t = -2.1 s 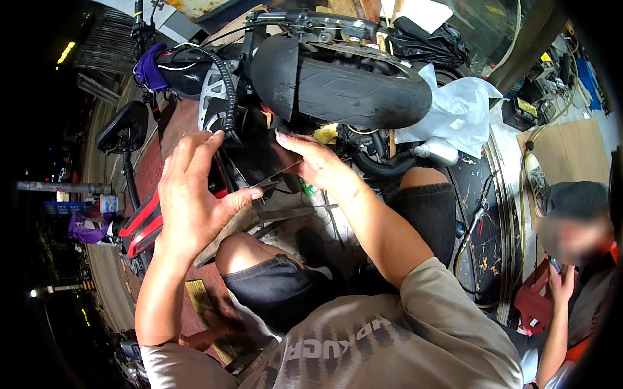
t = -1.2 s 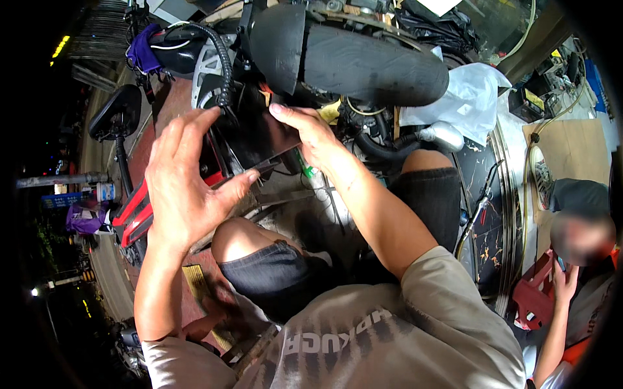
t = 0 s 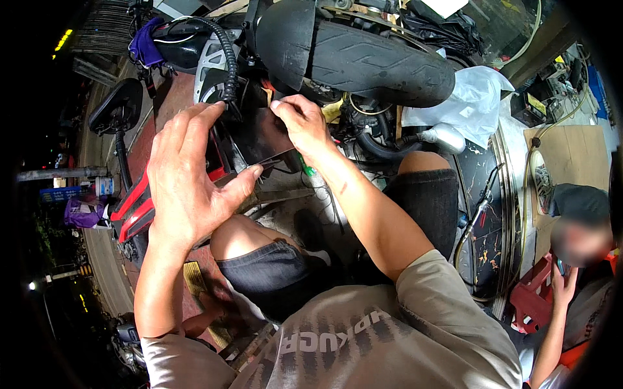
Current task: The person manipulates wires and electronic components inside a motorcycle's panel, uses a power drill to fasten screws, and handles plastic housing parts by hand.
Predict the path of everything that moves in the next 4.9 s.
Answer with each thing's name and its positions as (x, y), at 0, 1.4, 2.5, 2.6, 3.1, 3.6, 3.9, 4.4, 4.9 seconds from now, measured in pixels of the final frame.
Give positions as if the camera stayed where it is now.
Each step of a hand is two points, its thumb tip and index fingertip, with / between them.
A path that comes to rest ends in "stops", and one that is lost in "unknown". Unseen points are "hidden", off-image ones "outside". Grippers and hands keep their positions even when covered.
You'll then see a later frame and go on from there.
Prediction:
black end cover plate: (257, 134) (253, 139) (257, 143) (258, 141) (256, 150) (257, 146) (246, 144) (240, 146) (243, 140)
left hand: (248, 171)/(217, 105) (245, 172)/(219, 105) (235, 145)/(224, 107) (234, 148)/(224, 114) (231, 150)/(222, 126) (231, 167)/(227, 133) (203, 139)/(191, 114) (217, 161)/(213, 112) (215, 164)/(214, 111)
right hand: (270, 104)/(272, 109) (266, 111)/(253, 113) (268, 113)/(254, 118) (268, 112)/(253, 117) (264, 122)/(260, 119) (269, 122)/(257, 124) (263, 121)/(255, 128) (261, 121)/(267, 128) (264, 139)/(251, 129)

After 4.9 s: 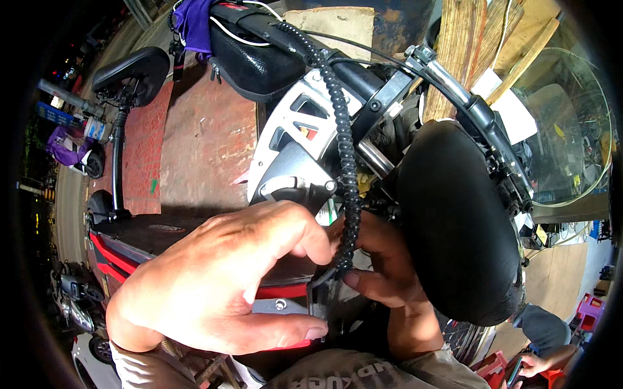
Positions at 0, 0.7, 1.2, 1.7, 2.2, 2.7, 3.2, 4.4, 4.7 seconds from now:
black end cover plate: (336, 297) (329, 289) (335, 298) (331, 297) (328, 308) (335, 304) (328, 288) (335, 298) (334, 290)
left hand: (310, 336)/(319, 264) (311, 316)/(311, 265) (312, 309)/(318, 264) (320, 293)/(315, 260) (314, 294)/(305, 264) (313, 287)/(307, 263) (309, 300)/(331, 264) (321, 310)/(356, 266) (318, 302)/(341, 261)
right hand: (349, 285)/(327, 252) (349, 276)/(329, 240) (361, 283)/(345, 223) (371, 290)/(345, 241) (376, 337)/(350, 285) (406, 347)/(389, 299) (336, 261)/(326, 218) (305, 309)/(333, 277) (312, 300)/(334, 263)

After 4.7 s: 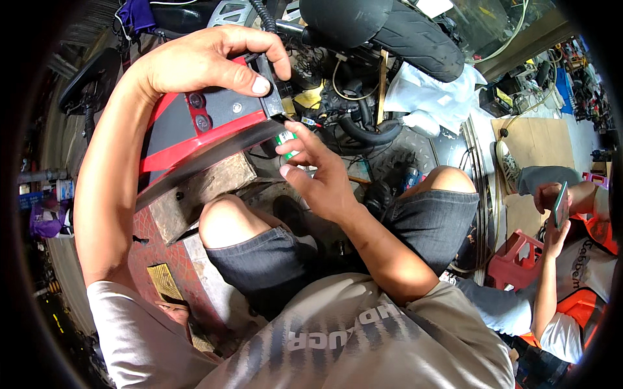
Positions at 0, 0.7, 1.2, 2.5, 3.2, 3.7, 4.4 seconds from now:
black end cover plate: (279, 97) (279, 101) (274, 108) (285, 107) (278, 112) (271, 105) (264, 102)
left hand: (264, 97)/(279, 78) (261, 100)/(267, 82) (269, 97)/(270, 86) (244, 60)/(253, 59) (279, 44)/(260, 67) (263, 68)/(253, 68) (244, 93)/(257, 49)
right hand: (286, 172)/(290, 122) (295, 157)/(288, 130) (289, 61)/(281, 63) (283, 61)/(264, 84) (276, 72)/(257, 80) (271, 68)/(249, 77) (265, 69)/(242, 71)

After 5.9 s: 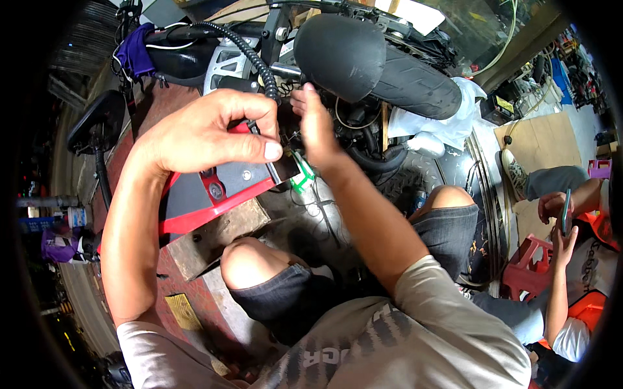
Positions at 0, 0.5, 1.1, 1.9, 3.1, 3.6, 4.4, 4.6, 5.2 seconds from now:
black end cover plate: (287, 159) (287, 163) (309, 142) hidden (285, 173) stops
small dark screw: hidden hidden hidden hidden (291, 198) (298, 185) (295, 177) (295, 175) (296, 172)
left hand: (271, 161)/(259, 149) (279, 154)/(266, 147) (290, 143)/(265, 147) (287, 136)/(288, 130) (280, 133)/(255, 135) (278, 138)/(256, 135) (278, 142)/(260, 139) stops
right hand: (290, 89)/(271, 102) (292, 99)/(279, 105) (294, 103)/(287, 105) (208, 245)/(203, 233) (294, 186)/(290, 193) (298, 192)/(294, 181) (292, 185)/(292, 177) (294, 183)/(298, 174) (300, 177)/(299, 178)

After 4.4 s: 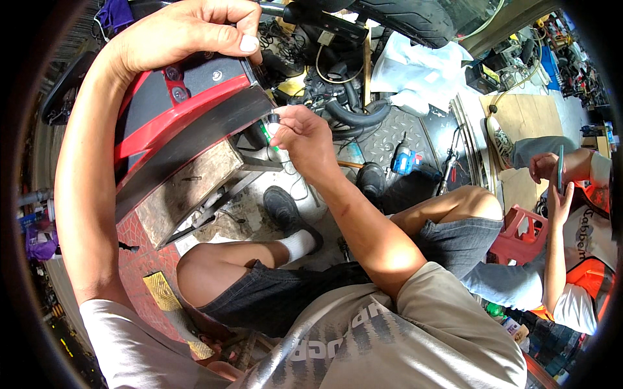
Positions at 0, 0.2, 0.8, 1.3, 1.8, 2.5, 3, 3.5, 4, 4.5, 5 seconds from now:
left hand: (260, 46)/(239, 52) (262, 46)/(240, 53) (261, 48)/(240, 53) (261, 50)/(241, 54) (258, 52)/(240, 54) (258, 53)/(241, 54) (254, 52)/(233, 51) (249, 60)/(230, 56) (243, 59)/(223, 54) (236, 64)/(215, 56) (242, 57)/(228, 53)
right hand: (270, 126)/(271, 117) (273, 123)/(277, 114) (279, 118)/(278, 121) (278, 122)/(276, 122) (278, 121)/(273, 125) (277, 119)/(276, 124) (340, 119)/(337, 125) (404, 140)/(413, 143) (407, 137)/(411, 140) (401, 141)/(408, 142) (401, 142)/(409, 145)

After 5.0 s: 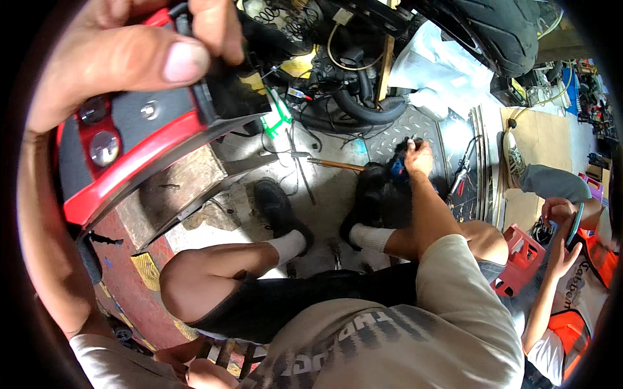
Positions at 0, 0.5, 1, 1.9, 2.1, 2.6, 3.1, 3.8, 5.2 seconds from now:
black end cover plate: (234, 92) (251, 85) (245, 73) stops
blue cordless drill: (400, 165) (403, 172) (404, 168) (322, 301) (328, 296) (354, 297) (350, 296) (390, 247) (414, 293)
left hand: (202, 65)/(196, 44) (211, 69)/(232, 46) outside (337, 175)/(344, 187) (337, 189)/(342, 200) (335, 204)/(342, 209) (330, 186)/(336, 190) (305, 182)/(313, 183) (182, 188)/(175, 182)
right hand: (411, 143)/(419, 148) (408, 160)/(414, 152) (414, 163)/(420, 154) (343, 243)/(344, 209) (342, 233)/(335, 218) (334, 221)/(325, 216) (336, 218)/(325, 216) (402, 186)/(370, 198) (368, 223)/(355, 201)

